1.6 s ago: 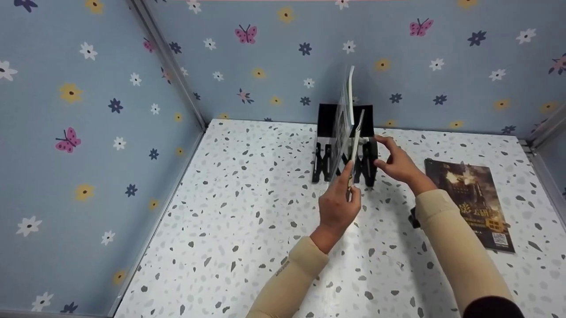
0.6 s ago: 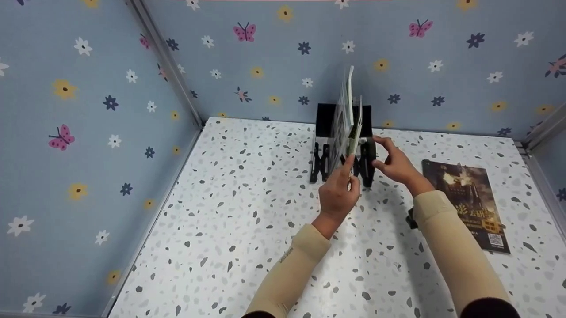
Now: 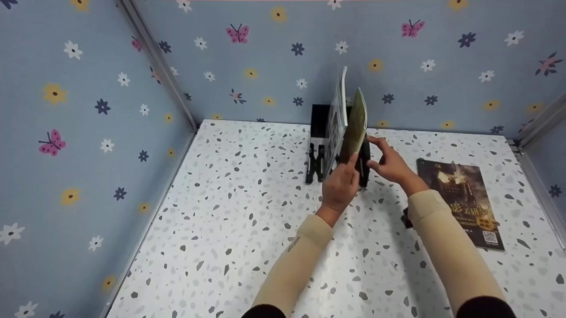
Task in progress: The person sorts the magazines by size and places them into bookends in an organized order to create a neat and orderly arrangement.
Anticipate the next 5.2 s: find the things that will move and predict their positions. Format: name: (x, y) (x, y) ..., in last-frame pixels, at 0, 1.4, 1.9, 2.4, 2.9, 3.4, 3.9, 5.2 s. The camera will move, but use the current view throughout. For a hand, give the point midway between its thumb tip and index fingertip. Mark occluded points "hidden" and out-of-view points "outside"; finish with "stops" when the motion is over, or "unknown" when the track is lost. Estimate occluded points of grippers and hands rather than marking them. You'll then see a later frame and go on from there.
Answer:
left hand: (347, 158) (348, 144) (350, 145) (356, 152) (353, 153) (351, 156) (349, 154) (349, 146)

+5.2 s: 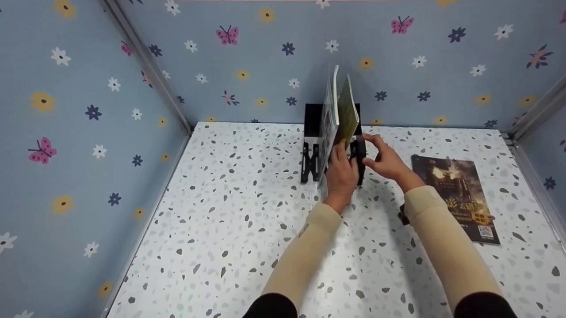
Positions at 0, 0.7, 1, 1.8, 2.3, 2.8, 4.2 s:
left hand: (342, 144) (360, 154) (372, 163) (307, 135) (297, 135) stops
right hand: (355, 144) (355, 144) (354, 143) (354, 144) (354, 144) (355, 144) (392, 148)

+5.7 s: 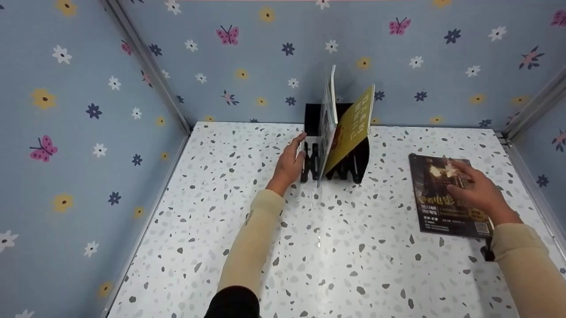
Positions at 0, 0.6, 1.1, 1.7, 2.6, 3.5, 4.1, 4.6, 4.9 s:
right hand: (442, 169) (453, 182) (453, 188) (454, 191) (455, 192) (465, 191) (468, 184) stops

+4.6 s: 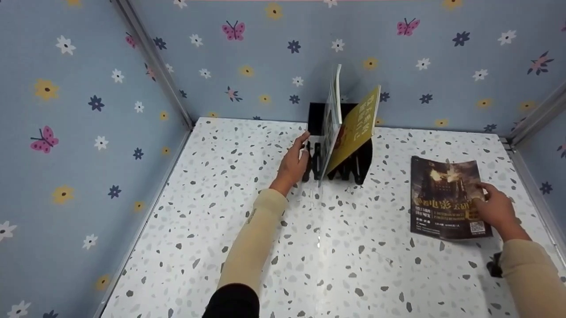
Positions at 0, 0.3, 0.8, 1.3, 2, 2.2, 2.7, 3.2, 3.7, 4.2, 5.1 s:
dark magazine with fiery cover: (448, 198) (448, 198) (446, 198) (444, 198) (441, 198) (441, 196) (438, 184) (433, 172) (431, 162) (428, 147) (427, 120)
right hand: (470, 185) (473, 187) (470, 184) (469, 183) (466, 183) (465, 178) (460, 166) (458, 156) (455, 148) (453, 137) (450, 116)

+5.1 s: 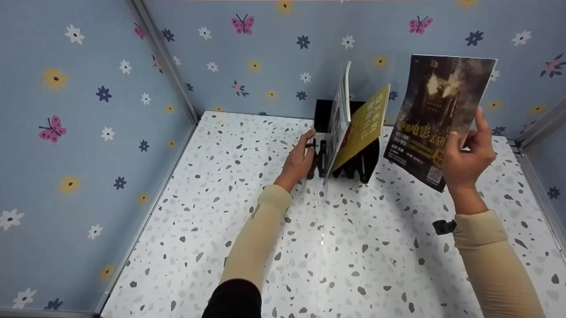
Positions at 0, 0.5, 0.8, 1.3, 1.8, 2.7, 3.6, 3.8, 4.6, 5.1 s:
dark magazine with fiery cover: (438, 120) (439, 105) (437, 96) (431, 85) (420, 83) (410, 84) (402, 87) (403, 88) (398, 96) (394, 102)
right hand: (461, 117) (461, 109) (454, 107) (441, 99) (428, 98) (412, 100) (402, 102) (402, 103) (395, 111) (389, 117)

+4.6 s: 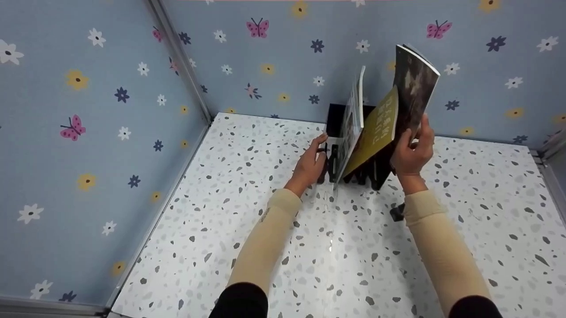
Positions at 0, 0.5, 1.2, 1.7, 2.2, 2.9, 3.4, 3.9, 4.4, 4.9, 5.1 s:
dark magazine with fiery cover: (413, 102) (409, 108) (405, 112) (404, 114) (405, 117) stops
right hand: (410, 118) (404, 123) (399, 129) (397, 133) (398, 135) (394, 136) (396, 133) (398, 130) (397, 135) (398, 140) (396, 141)

